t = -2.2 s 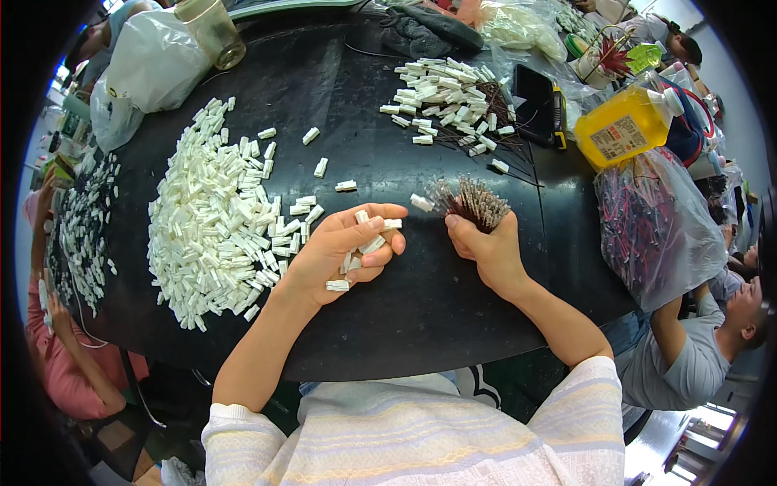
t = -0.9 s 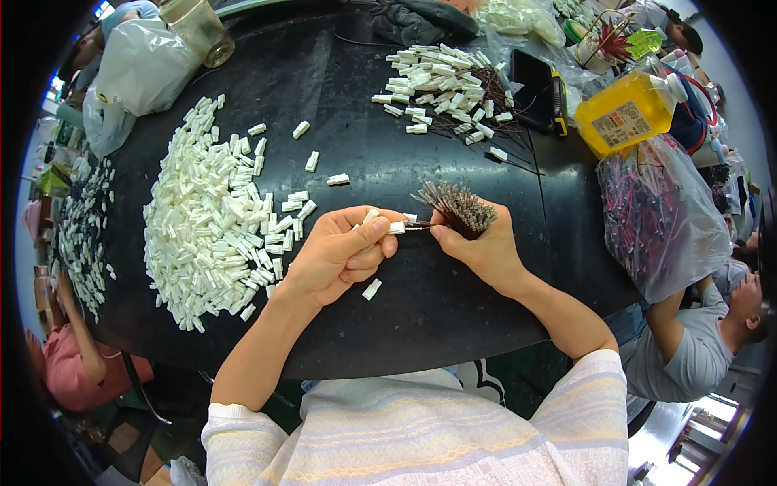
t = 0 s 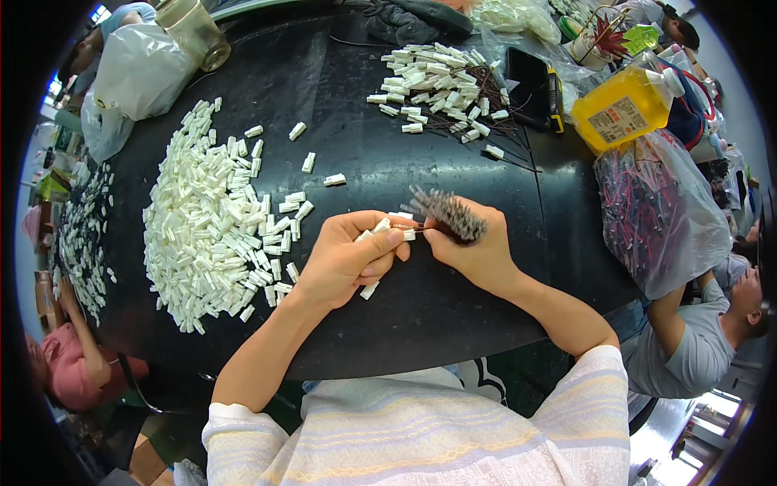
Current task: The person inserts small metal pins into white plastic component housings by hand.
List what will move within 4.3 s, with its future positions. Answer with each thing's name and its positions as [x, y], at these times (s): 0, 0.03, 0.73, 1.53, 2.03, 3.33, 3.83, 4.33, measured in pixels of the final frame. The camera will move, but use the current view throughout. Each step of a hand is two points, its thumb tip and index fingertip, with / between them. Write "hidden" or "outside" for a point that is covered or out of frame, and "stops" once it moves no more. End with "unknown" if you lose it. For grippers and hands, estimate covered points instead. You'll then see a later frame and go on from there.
bundle of brown wires with metal pins: [453, 216] [454, 218] [461, 208] [452, 207] [468, 193] [461, 211] [455, 211] [454, 211]
handful of white plastic housings: [374, 231] [374, 231] [360, 242] [371, 244] [351, 244] [349, 257] [354, 237] [356, 231]
left hand: [396, 230]/[414, 225] [399, 231]/[416, 226] [370, 213]/[389, 215] [376, 206]/[401, 212] [365, 222]/[387, 206] [372, 209]/[373, 233] [394, 219]/[395, 237] [386, 208]/[400, 226]
right hand: [430, 231]/[432, 222] [429, 233]/[432, 223] [434, 224]/[435, 218] [430, 220]/[430, 213] [444, 206]/[442, 208] [433, 230]/[434, 217] [428, 226]/[430, 218] [427, 225]/[429, 214]

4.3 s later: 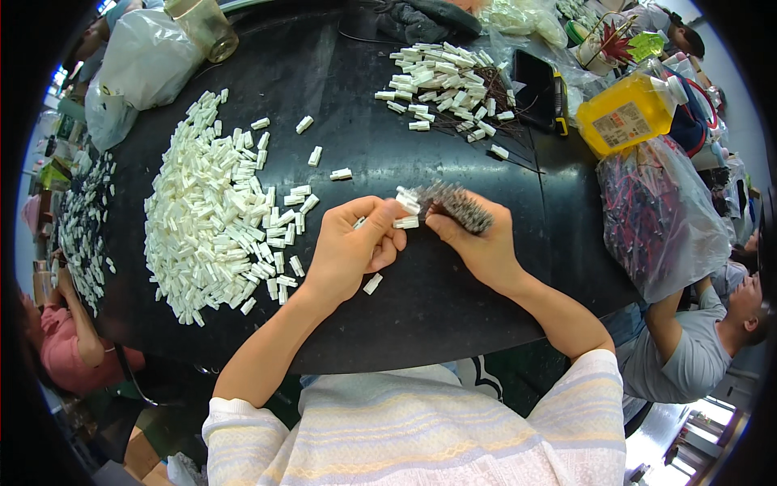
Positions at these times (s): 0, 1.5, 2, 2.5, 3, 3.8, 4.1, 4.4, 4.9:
bundle of brown wires with metal pins: [459, 208] [457, 212] [466, 195] [480, 173] [467, 195] [458, 211] [458, 217] [458, 217] [513, 128]
handful of white plastic housings: [361, 225] [365, 255] [357, 234] [342, 230] [357, 243] hidden hidden hidden [373, 226]
left hand: [392, 202]/[405, 221] [387, 212]/[395, 210] [368, 188]/[388, 184] [348, 186]/[381, 190] [377, 205]/[395, 195] [393, 221]/[405, 213] [395, 223]/[400, 219] [401, 231]/[404, 221] [375, 218]/[397, 196]
right hand: [432, 220]/[434, 210] [433, 222]/[441, 210] [444, 201]/[445, 191] [460, 185]/[462, 183] [444, 211]/[447, 202] [434, 226]/[438, 217] [434, 229]/[436, 219] [434, 225]/[436, 216] [494, 130]/[493, 130]

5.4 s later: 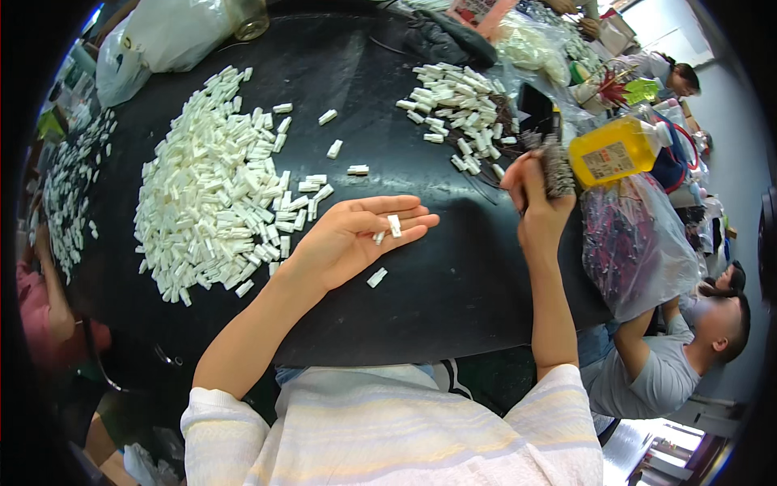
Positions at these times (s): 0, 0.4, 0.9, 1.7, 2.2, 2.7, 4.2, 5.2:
bundle of brown wires with metal pins: [555, 169] [470, 217] [477, 216] [454, 232] [565, 170] [512, 198] [548, 177] [466, 218]
handful of white plastic housings: [387, 230] [390, 229] [402, 224] [386, 228] [376, 230] [379, 232] [397, 224] [406, 228]
left hand: [389, 223]/[416, 204] [397, 221]/[409, 206] [396, 219]/[406, 215] [401, 225]/[408, 226] [390, 212]/[405, 197] [393, 212]/[411, 208] [392, 216]/[425, 200] [400, 218]/[408, 222]
right hand: [525, 163]/[522, 158] [439, 227]/[440, 223] [441, 228]/[444, 225] [432, 236]/[435, 229] [546, 150]/[531, 159] [488, 182]/[476, 190] [529, 188]/[534, 191] [436, 235]/[438, 231]

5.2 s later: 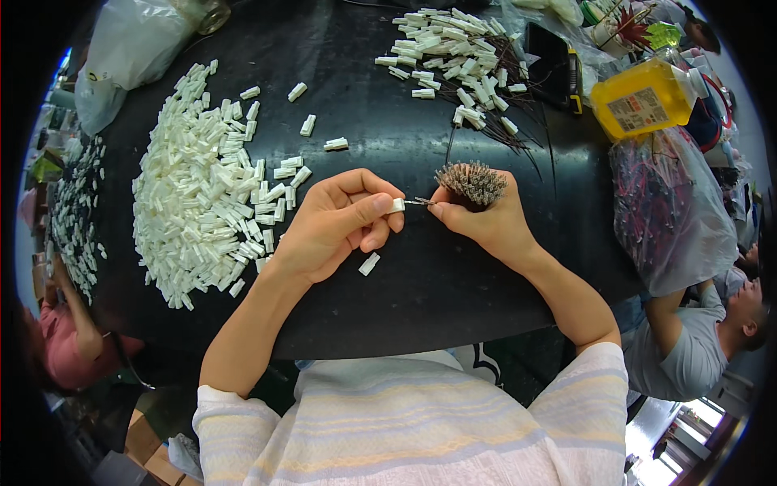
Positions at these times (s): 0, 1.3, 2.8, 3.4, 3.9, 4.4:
bundle of brown wires with metal pins: [471, 186] [462, 187] [467, 172] [453, 187] [460, 181] [462, 177]
white plastic housing: [369, 264] [369, 264] [367, 248] [390, 198] [406, 202] hidden
white plastic housing: [336, 143] [386, 185] [416, 177] hidden hidden hidden
left hand: [387, 195]/[398, 198] [385, 194]/[384, 179] [370, 255]/[372, 243] [384, 184]/[377, 196] [400, 195]/[392, 202] [405, 191]/[397, 195]

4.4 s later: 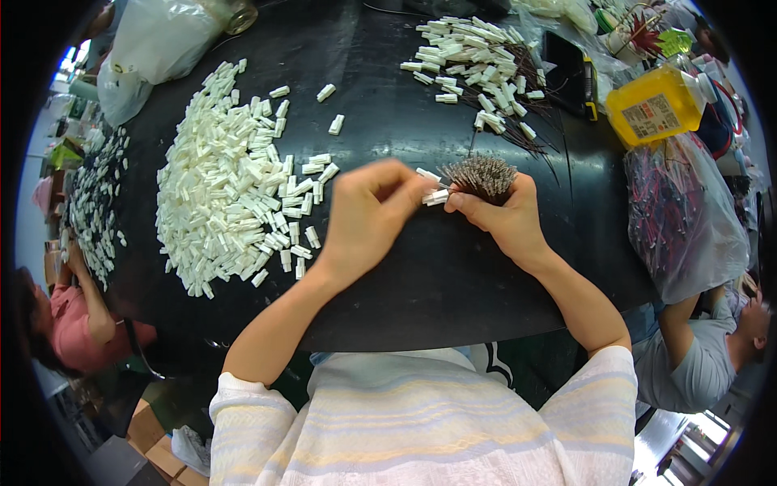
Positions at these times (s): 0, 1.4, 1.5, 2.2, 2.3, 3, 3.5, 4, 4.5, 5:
white plastic housing: [336, 124] [424, 181] [424, 180] [432, 187] [433, 184] hidden hidden hidden hidden hidden
white plastic housing: hidden [430, 228] [430, 228] [430, 228] [430, 228] [407, 182] [424, 201] [429, 192] hidden hidden
white plastic housing: hidden [312, 170] [312, 170] [312, 170] [312, 170] [312, 170] [312, 170] [311, 169] [407, 181] [416, 182]
left hand: [428, 189]/[420, 193] [413, 176]/[415, 174] [413, 177]/[416, 175] [429, 190]/[426, 183] [425, 192]/[421, 184] [411, 191]/[412, 173] [428, 209]/[428, 195] [314, 169]/[317, 154] [396, 166]/[393, 167] [403, 172]/[398, 175]

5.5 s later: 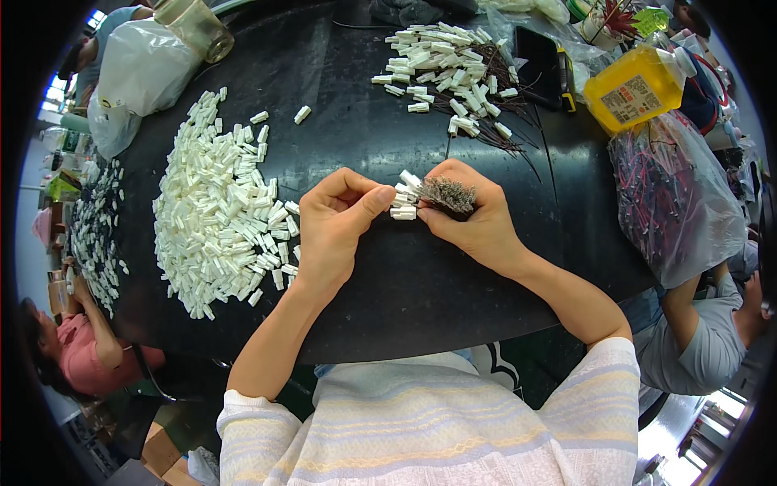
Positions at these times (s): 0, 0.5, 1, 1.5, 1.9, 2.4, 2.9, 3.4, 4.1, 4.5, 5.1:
bundle of brown wires with metal pins: [448, 197] [453, 194] [464, 183] [462, 175] [452, 191] [450, 198] [448, 179] [450, 187] stops
white plastic housing: [301, 114] [301, 114] [301, 114] [301, 114] [301, 114] [301, 114] [303, 117] [391, 196] [406, 198] stops
white plastic housing: [317, 199] [317, 199] [317, 199] [332, 190] [386, 201] [408, 203] hidden hidden hidden hidden hidden
left hand: [391, 192]/[385, 196] [405, 203]/[398, 207] [410, 200]/[407, 201] [334, 199]/[334, 187] [388, 208]/[386, 194] [403, 214]/[408, 200] [308, 117]/[303, 102] [404, 199]/[400, 186] [408, 206]/[409, 193] [405, 207]/[405, 189] [403, 207]/[403, 190]
right hand: [426, 212]/[429, 201] [428, 215]/[433, 205] [433, 206]/[439, 197] [438, 188]/[433, 187] [427, 207]/[428, 201] [428, 213]/[434, 206] [433, 196]/[429, 189] [430, 212]/[426, 196] [434, 209]/[434, 206] stops

